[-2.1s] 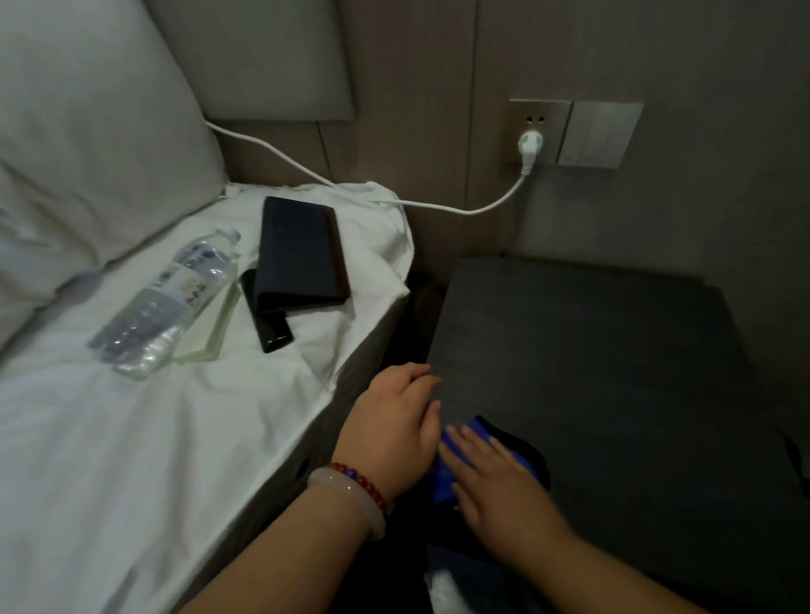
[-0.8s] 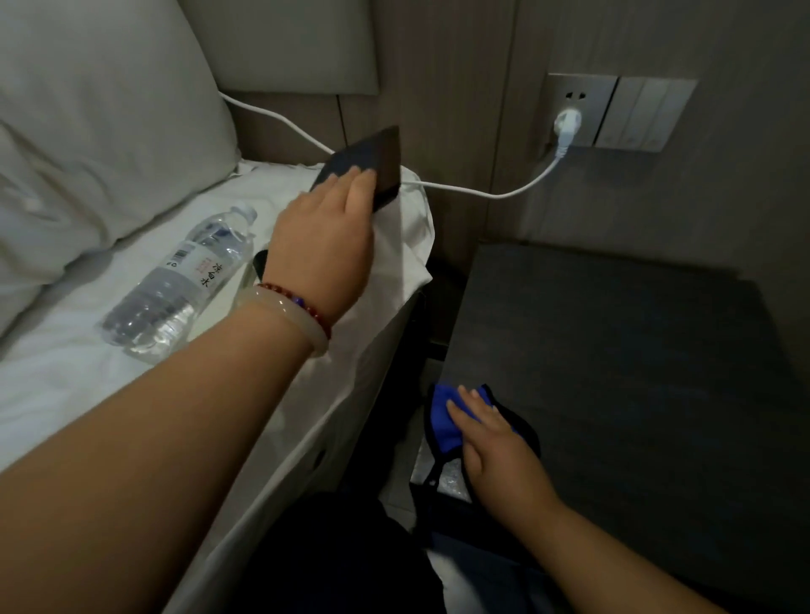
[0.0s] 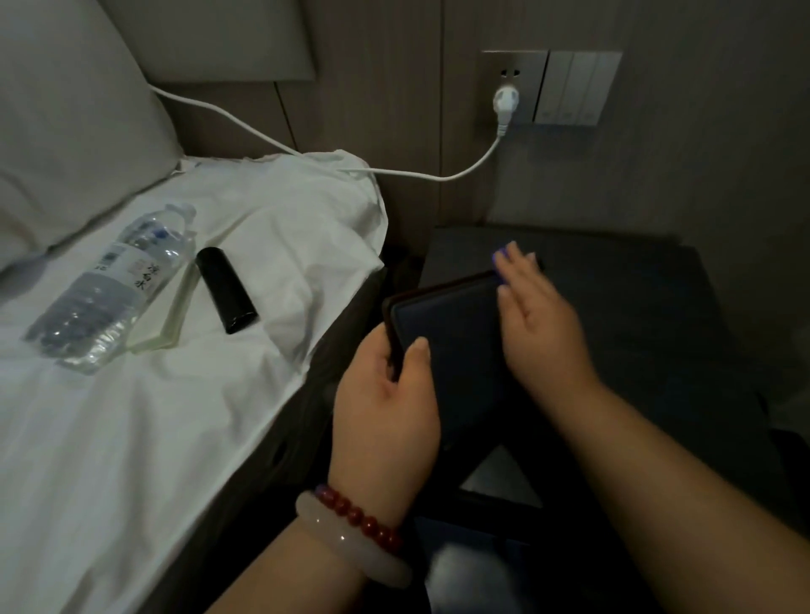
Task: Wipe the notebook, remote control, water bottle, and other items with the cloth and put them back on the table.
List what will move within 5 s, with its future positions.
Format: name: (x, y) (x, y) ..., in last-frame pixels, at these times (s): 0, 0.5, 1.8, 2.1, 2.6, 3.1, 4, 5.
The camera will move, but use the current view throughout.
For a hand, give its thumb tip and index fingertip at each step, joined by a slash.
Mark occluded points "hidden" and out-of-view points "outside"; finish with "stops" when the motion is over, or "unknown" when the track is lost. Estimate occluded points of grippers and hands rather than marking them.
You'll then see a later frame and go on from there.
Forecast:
blue cloth with black trim: (504, 257) (547, 273) (524, 248) (477, 270) (457, 343) (507, 295) (512, 305) (537, 329)
dark notebook: (453, 361) (474, 354) (501, 335) (490, 312) (453, 309) (474, 309) (472, 279) (466, 274)
left hand: (423, 334)/(437, 315) (433, 336)/(450, 309) (498, 384)/(462, 315) (478, 365)/(446, 298) (450, 347)/(416, 296) (447, 336)/(431, 294) (454, 284)/(451, 272) (447, 281)/(441, 254)
right hand: (501, 287)/(499, 252) (543, 290)/(547, 267) (525, 286)/(528, 237) (486, 313)/(479, 255) (475, 390)/(458, 335) (509, 338)/(498, 291) (482, 298)/(489, 308) (557, 286)/(559, 281)

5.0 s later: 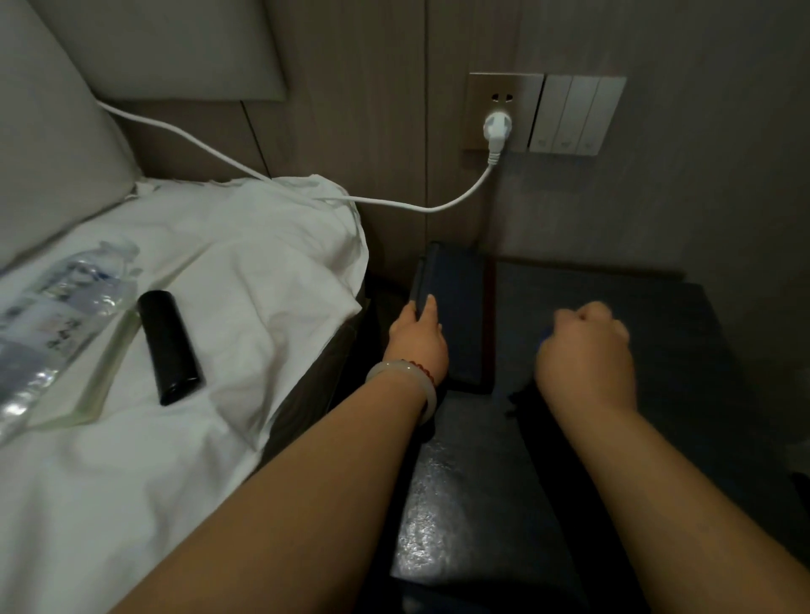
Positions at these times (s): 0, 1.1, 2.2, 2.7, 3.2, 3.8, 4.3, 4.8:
blue cloth with black trim: (537, 386) (410, 429) (481, 541) (532, 362) (438, 408) (463, 470) (557, 423) (458, 356)
black remote control: (170, 346) (165, 316) (425, 410) (467, 436) (468, 424) (447, 410) (435, 423) (484, 472)
left hand: (433, 323)/(428, 292) (186, 378)/(195, 367) (396, 378)/(404, 341) (502, 494)/(463, 383) (490, 488)/(474, 383) (444, 392)/(474, 360) (466, 396)/(452, 361) (468, 412)/(514, 393)
right hand: (560, 337)/(561, 331) (418, 415)/(408, 404) (488, 447)/(464, 448) (535, 387)/(529, 329) (507, 454)/(458, 419) (508, 467)/(460, 423) (589, 421)/(583, 377) (531, 415)/(490, 357)

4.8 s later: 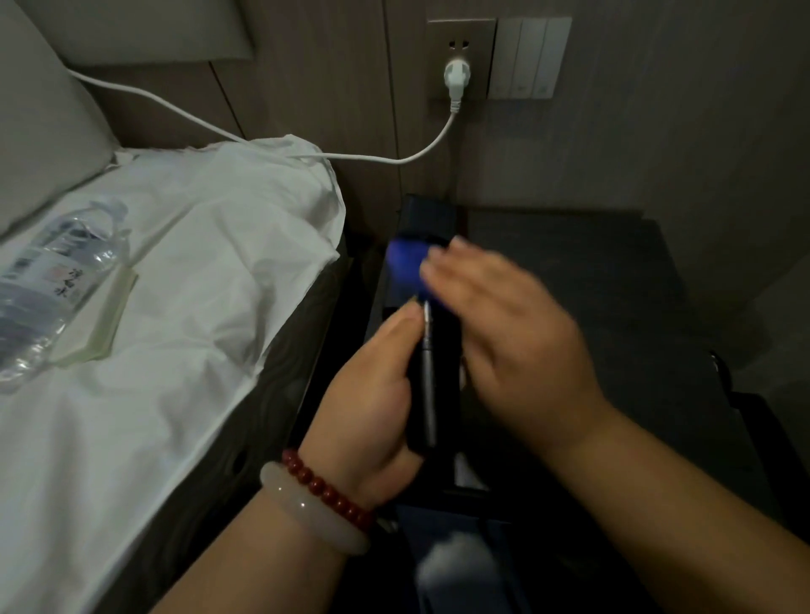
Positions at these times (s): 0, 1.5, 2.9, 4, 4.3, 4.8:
blue cloth with black trim: (409, 262) (544, 325) (530, 297) (393, 367) (376, 371) (373, 372)
black remote control: (434, 354) (517, 288) (530, 233) stops
white air-conditioner remote with screen: (97, 319) (97, 319) hidden hidden hidden (122, 281)
left hand: (421, 310)/(461, 295) (493, 309)/(510, 239) (506, 255)/(503, 220) (140, 326)/(144, 287) (118, 304)/(113, 281) (117, 330)/(112, 288)
right hand: (471, 307)/(435, 261) (548, 281)/(536, 285) (532, 280)/(528, 288) (392, 347)/(388, 365) (375, 351)/(372, 372) (372, 352)/(370, 372)

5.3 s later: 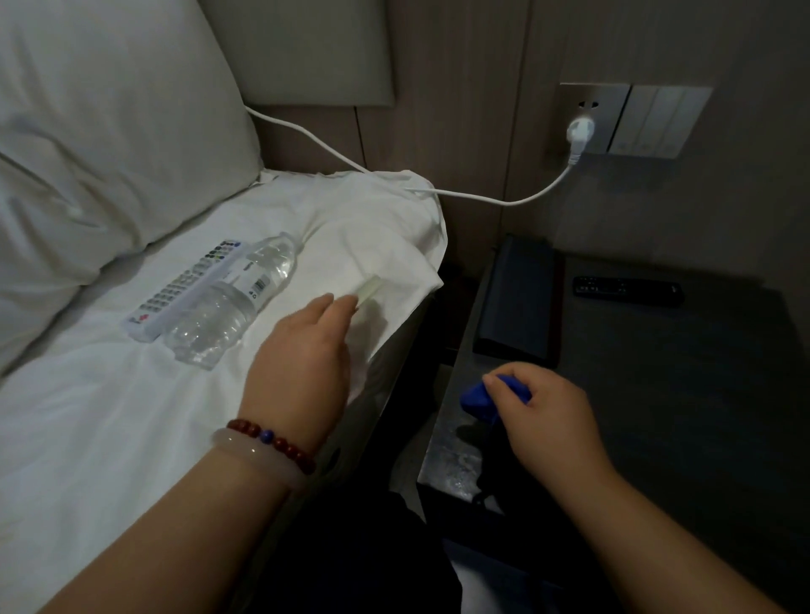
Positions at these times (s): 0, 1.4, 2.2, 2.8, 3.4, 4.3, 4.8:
blue cloth with black trim: (489, 399) (515, 369) (524, 367) (648, 400) (626, 367) (515, 415) (602, 439)
white air-conditioner remote with screen: (362, 296) (553, 383) (579, 391) (586, 375) (573, 388) (520, 353) (516, 332)
left hand: (336, 336)/(353, 306) (530, 415)/(490, 313) (549, 426)/(526, 318) (554, 409)/(533, 351) (550, 366)/(566, 338) (498, 344)/(534, 345) (511, 325)/(507, 297)
right hand: (489, 378)/(482, 394) (553, 403)/(525, 343) (575, 428)/(529, 382) (654, 380)/(638, 343) (644, 348)/(642, 319) (529, 449)/(507, 389) (608, 406)/(599, 381)

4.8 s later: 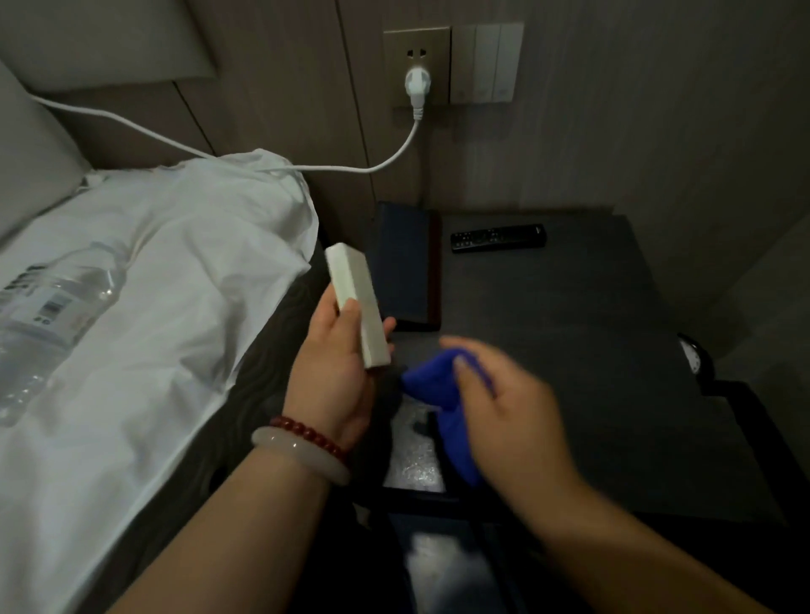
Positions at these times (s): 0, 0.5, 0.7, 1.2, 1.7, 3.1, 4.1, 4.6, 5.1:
blue cloth with black trim: (448, 395) (521, 331) (523, 312) (513, 306) (442, 355) (345, 437) (326, 437) (385, 356) (430, 383)
white air-conditioner remote with screen: (358, 305) (497, 288) (495, 265) (497, 254) (489, 255) stops
clear plastic water bottle: (46, 323) (46, 323) (46, 323) (46, 323) (46, 323) (145, 296) (349, 367) (377, 357) (369, 358)
left hand: (356, 298)/(353, 269) (487, 310)/(486, 265) (488, 277)/(489, 243) (486, 267)/(491, 235) (379, 311)/(402, 295) (123, 325)/(88, 292) (311, 353)/(368, 353) (358, 341)/(391, 327) (394, 362)/(386, 328)
right hand: (453, 360)/(436, 339) (505, 282)/(520, 256) (513, 268)/(526, 256) (507, 263)/(528, 249) (425, 303)/(427, 325) (327, 373)/(331, 403) (322, 471)/(274, 417) (378, 380)/(360, 306) (419, 365)/(386, 316)

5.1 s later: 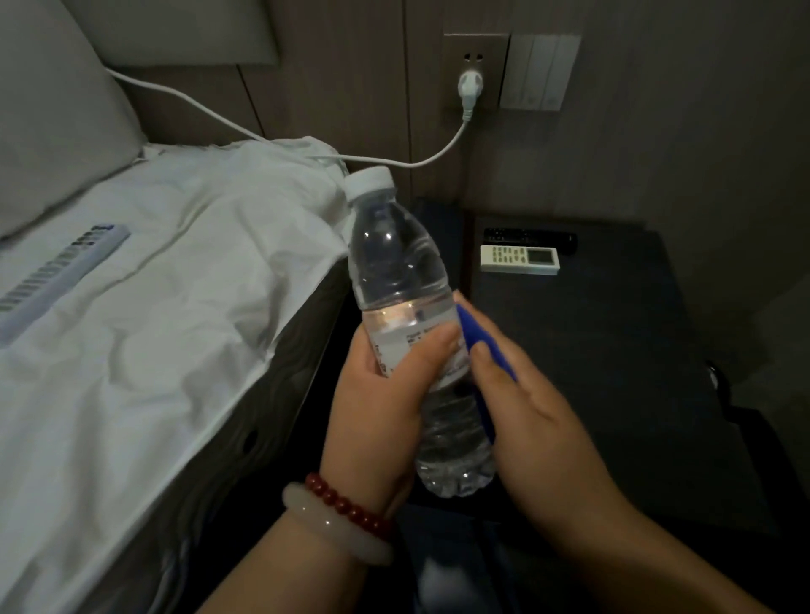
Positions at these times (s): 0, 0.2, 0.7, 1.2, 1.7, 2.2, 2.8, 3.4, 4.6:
blue cloth with black trim: (483, 357) (488, 441) (478, 437) (567, 372) (649, 272) (660, 227) (661, 221) (513, 299) (321, 406)
clear plastic water bottle: (415, 335) (435, 306) (435, 260) (528, 297) (645, 226) (662, 188) (663, 188) (647, 203) (647, 203)
left hand: (453, 335)/(436, 308) (492, 343)/(453, 290) (507, 296)/(446, 245) (568, 334)/(542, 282) (667, 255)/(639, 219) (667, 209)/(647, 183) (643, 225)/(638, 200) (467, 315)/(473, 305) (63, 304)/(27, 293)
right hand: (474, 339)/(447, 293) (482, 345)/(431, 352) (491, 364)/(433, 362) (520, 388)/(537, 316) (625, 272)/(633, 250) (651, 222)/(653, 216) (634, 222)/(663, 213) (491, 296)/(493, 284) (300, 404)/(296, 403)

